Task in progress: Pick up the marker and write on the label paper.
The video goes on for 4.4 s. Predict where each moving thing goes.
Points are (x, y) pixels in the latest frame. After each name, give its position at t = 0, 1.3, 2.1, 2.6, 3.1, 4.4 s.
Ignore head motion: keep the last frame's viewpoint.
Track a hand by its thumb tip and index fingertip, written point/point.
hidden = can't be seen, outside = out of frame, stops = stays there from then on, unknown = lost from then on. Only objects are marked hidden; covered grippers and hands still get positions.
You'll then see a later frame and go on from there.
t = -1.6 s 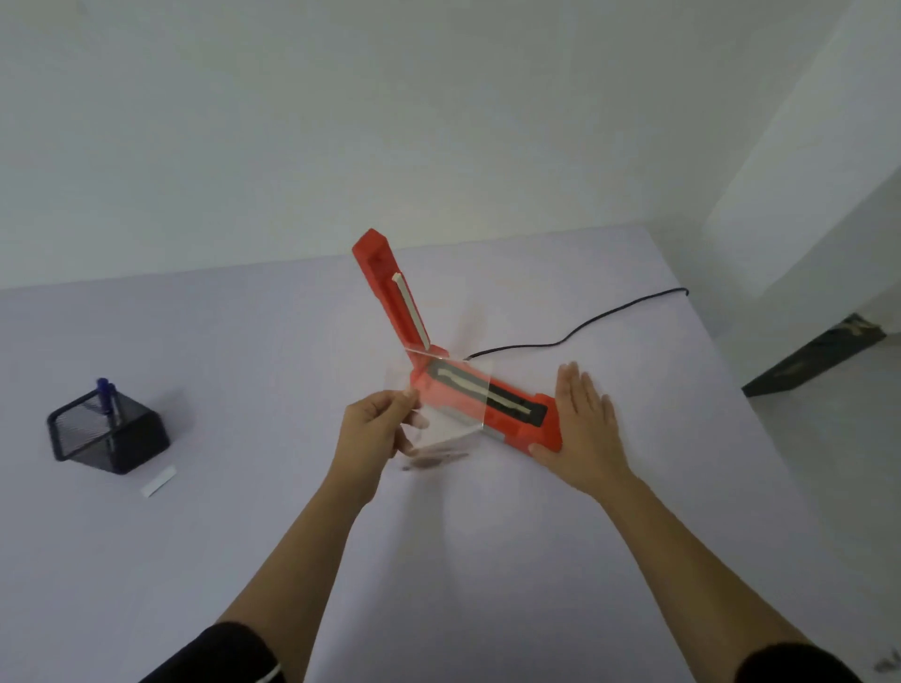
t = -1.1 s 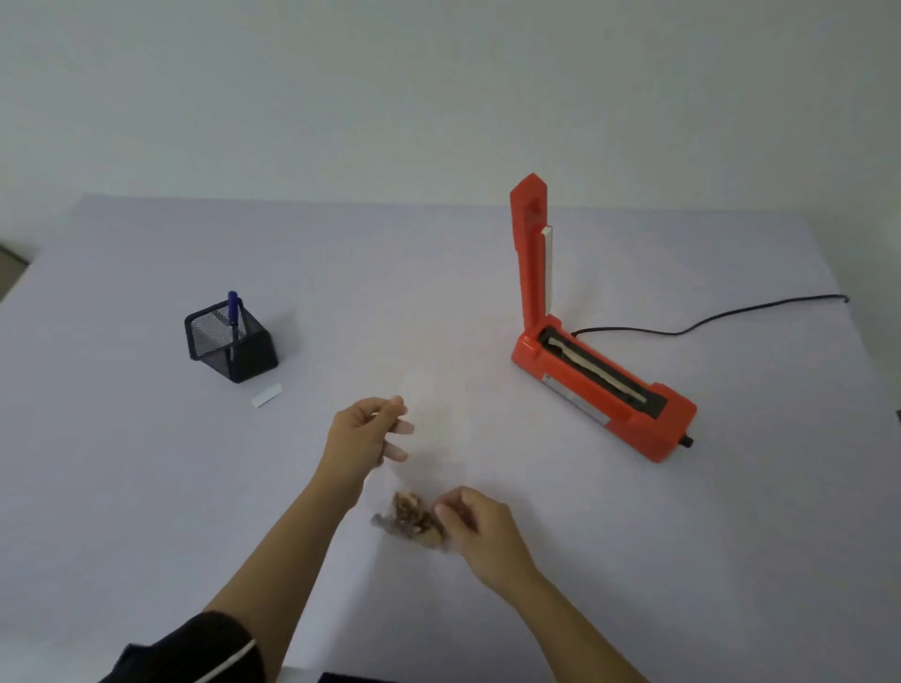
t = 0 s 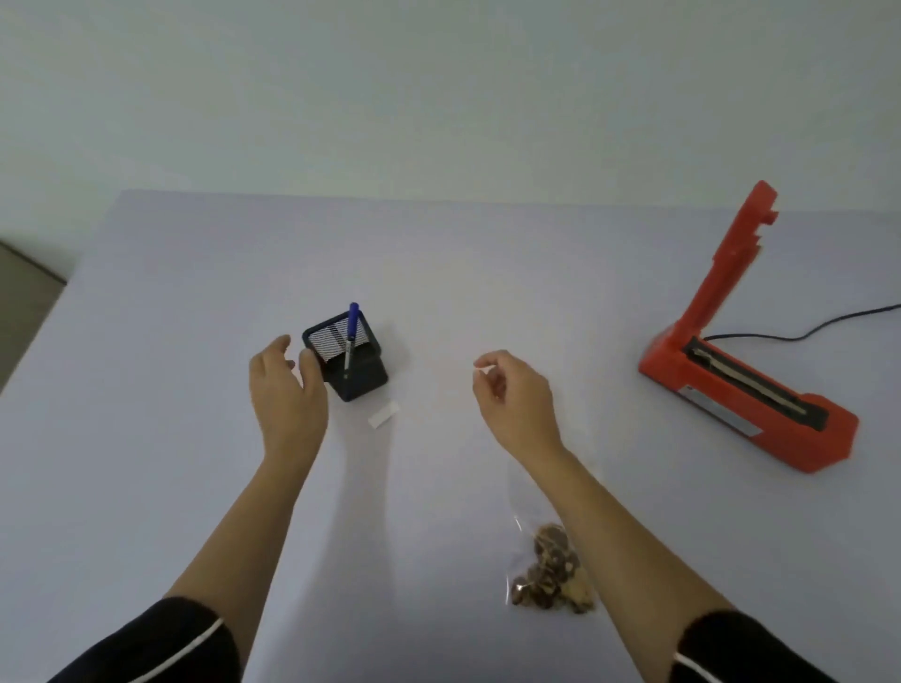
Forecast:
blue marker: (351, 338) (380, 258) (431, 358) (515, 315) (459, 387) (432, 409)
small blue marker cap: hidden (324, 294) (367, 406) (368, 424) (274, 466) (278, 467)
left hand: (306, 349)/(289, 337) (310, 300)/(328, 319) (371, 398)/(364, 432) (349, 422)/(361, 461) (282, 471)/(278, 473) (380, 430)/(375, 416)
right hand: (470, 365)/(465, 360) (419, 193)/(439, 167) (423, 324)/(398, 367) (498, 278)/(481, 310) (400, 360)/(413, 383) (394, 380)/(404, 414)

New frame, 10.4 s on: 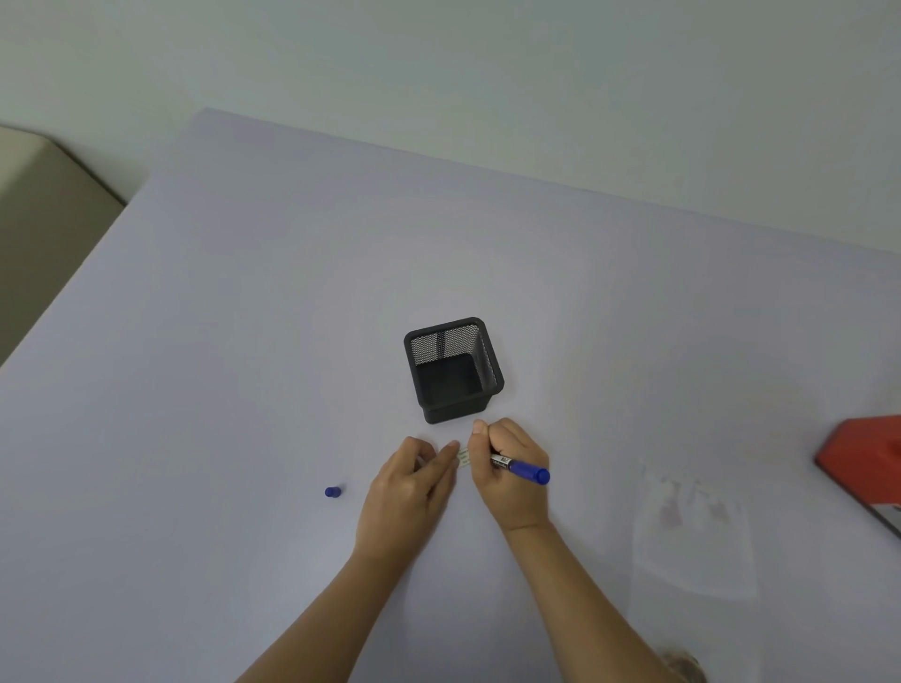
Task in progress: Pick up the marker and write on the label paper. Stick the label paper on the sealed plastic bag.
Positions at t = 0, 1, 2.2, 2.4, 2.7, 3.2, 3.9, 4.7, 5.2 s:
blue marker: (507, 463) (508, 462) (637, 453) (630, 449) (654, 429) (621, 419) (482, 344) (462, 352) (462, 352)
small blue marker cap: (334, 491) (334, 491) hidden hidden (445, 471) (491, 457) (459, 388) hidden hidden
left hand: (451, 461)/(450, 446) (451, 462)/(451, 444) (347, 488)/(343, 444) (342, 499)/(357, 485) (427, 475)/(436, 460) (469, 444)/(484, 445) (419, 370)/(403, 330) (457, 458)/(452, 440) (454, 458)/(455, 456)
right hand: (485, 421)/(488, 458) (487, 419)/(489, 460) (611, 430)/(596, 446) (619, 425)/(611, 441) (644, 410)/(679, 422) (581, 407)/(615, 413) (492, 303)/(488, 304) (512, 446)/(503, 414) (490, 456)/(485, 450)

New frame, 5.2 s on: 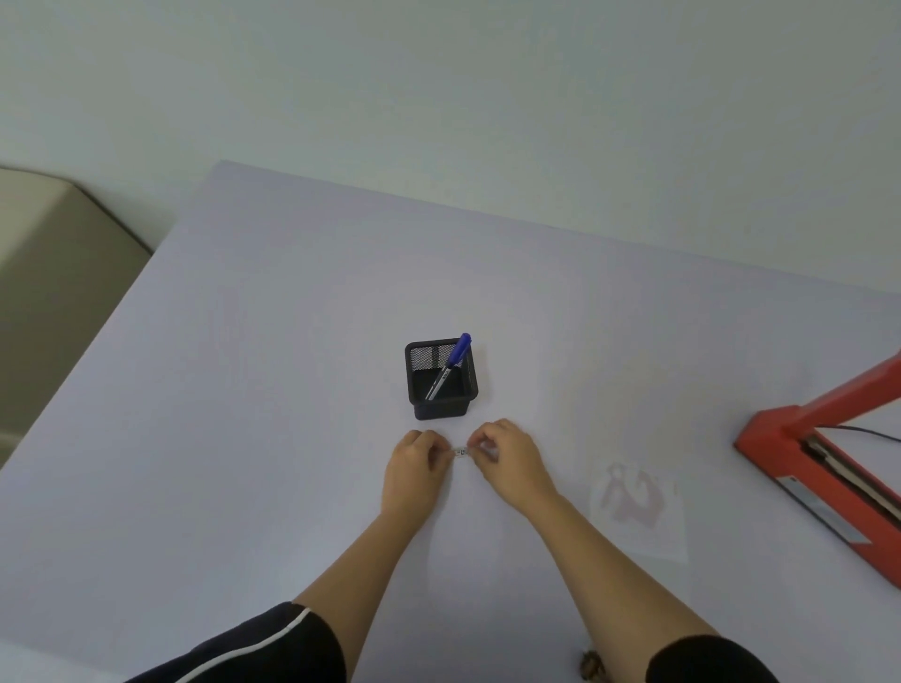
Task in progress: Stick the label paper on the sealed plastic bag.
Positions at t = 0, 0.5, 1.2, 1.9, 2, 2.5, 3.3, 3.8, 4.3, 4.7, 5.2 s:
small white label sticker: (460, 451) (443, 447) (449, 464) (454, 471) (452, 472) (441, 466) (406, 477) (629, 512) (645, 528) stops
left hand: (445, 453)/(445, 452) (432, 457)/(431, 432) (433, 460)/(436, 452) (447, 470)/(451, 470) (444, 470)/(448, 470) (437, 464)/(439, 462) (381, 478)/(383, 479) (602, 505)/(607, 504) (621, 515)/(626, 518) (620, 512)/(620, 515) (620, 512)/(612, 505)
right hand: (474, 450)/(470, 446) (460, 445)/(457, 439) (463, 461)/(459, 455) (452, 472)/(445, 448) (450, 471)/(444, 451) (438, 464)/(441, 456) (457, 459)/(471, 451) (660, 545)/(675, 512) (649, 553)/(662, 513) (657, 557)/(658, 524) (659, 559)/(646, 535)

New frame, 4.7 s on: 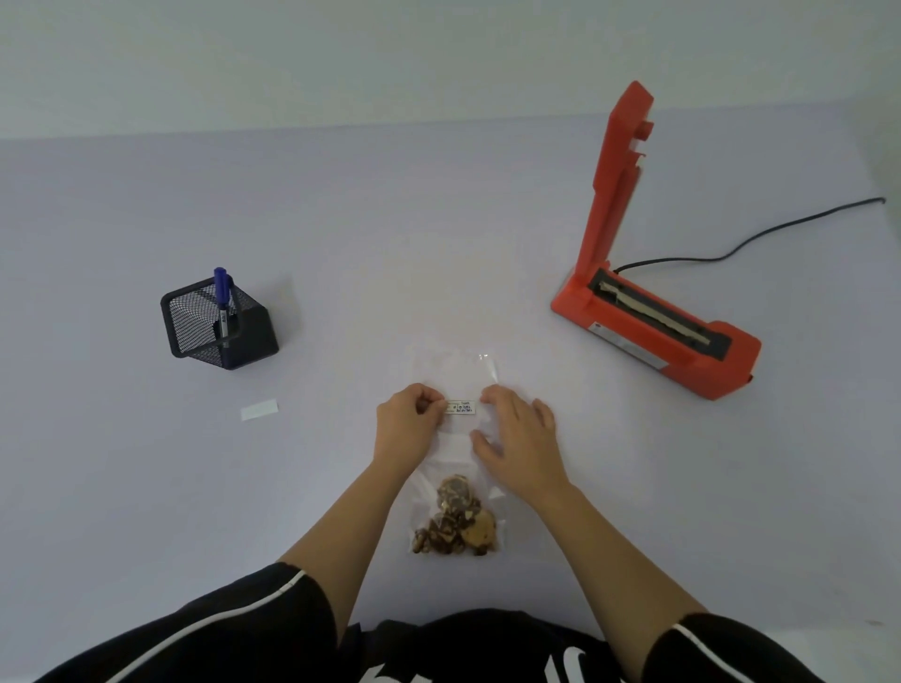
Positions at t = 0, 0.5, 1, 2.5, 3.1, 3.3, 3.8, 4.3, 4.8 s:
clear plastic bag of dried mushrooms: (455, 458) (455, 458) (455, 458) (455, 458) (455, 458) (455, 458) (455, 458) (439, 387) (417, 215)
small white label sticker: (459, 408) (458, 407) (458, 408) (459, 409) (459, 409) (459, 409) (459, 409) (439, 339) (417, 175)
left hand: (441, 400)/(442, 403) (441, 401)/(436, 395) (441, 443)/(454, 407) (443, 435)/(436, 400) (444, 434)/(440, 401) (440, 431)/(434, 393) (400, 455)/(386, 429) (396, 400)/(382, 377) (375, 227)/(366, 208)
right hand: (478, 431)/(480, 401) (478, 432)/(475, 414) (478, 431)/(476, 413) (478, 436)/(481, 405) (476, 434)/(475, 398) (477, 430)/(474, 389) (510, 456)/(536, 430) (446, 424)/(482, 376) (415, 239)/(458, 210)

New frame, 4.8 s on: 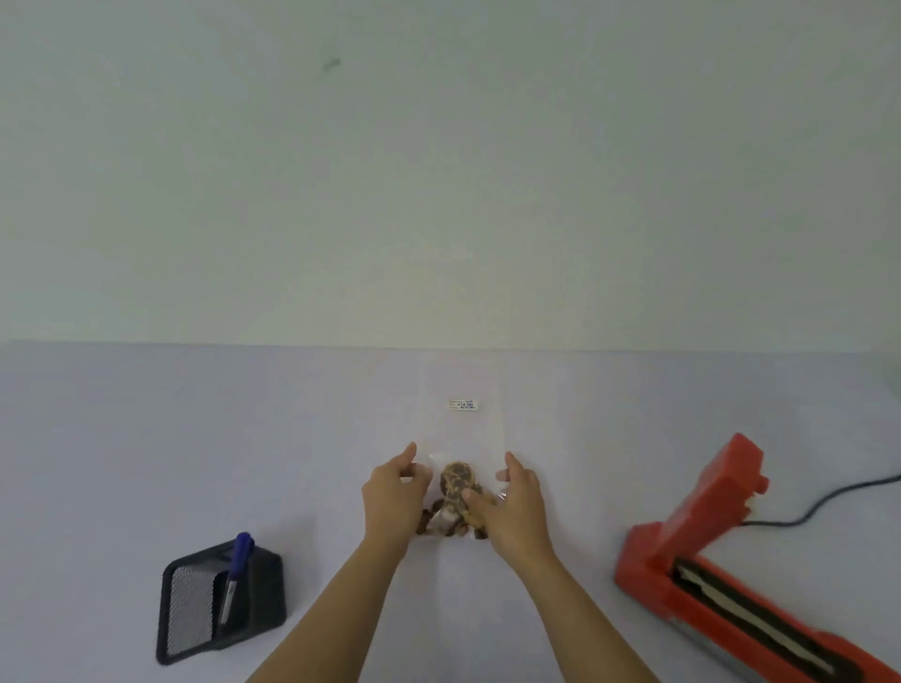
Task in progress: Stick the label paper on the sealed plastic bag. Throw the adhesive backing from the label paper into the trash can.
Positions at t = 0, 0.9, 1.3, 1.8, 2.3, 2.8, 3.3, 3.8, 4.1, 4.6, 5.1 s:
clear plastic bag of dried mushrooms: (462, 451) (456, 438) (460, 422) (460, 422) (460, 422) (460, 422) (460, 422) (460, 422) (460, 422) (460, 422) hidden
blue marker: (234, 579) (234, 579) (234, 579) (349, 427) (398, 327) (391, 334) (391, 334) (391, 334) (391, 334) hidden hidden
black mesh pen holder: (221, 600) (221, 600) (221, 600) (344, 444) (391, 344) (394, 335) (394, 335) (394, 335) (394, 335) (394, 335) hidden
left hand: (419, 469)/(410, 443) (397, 463)/(371, 429) (280, 583)/(215, 531) (371, 461)/(325, 404) (408, 356)/(375, 319) (367, 448)/(341, 408) outside outside outside outside outside
right hand: (462, 488)/(505, 450) (456, 501)/(483, 466) (370, 655)/(394, 584) (418, 591)/(446, 532) (418, 601)/(447, 549) (409, 608)/(439, 551) outside outside outside outside outside

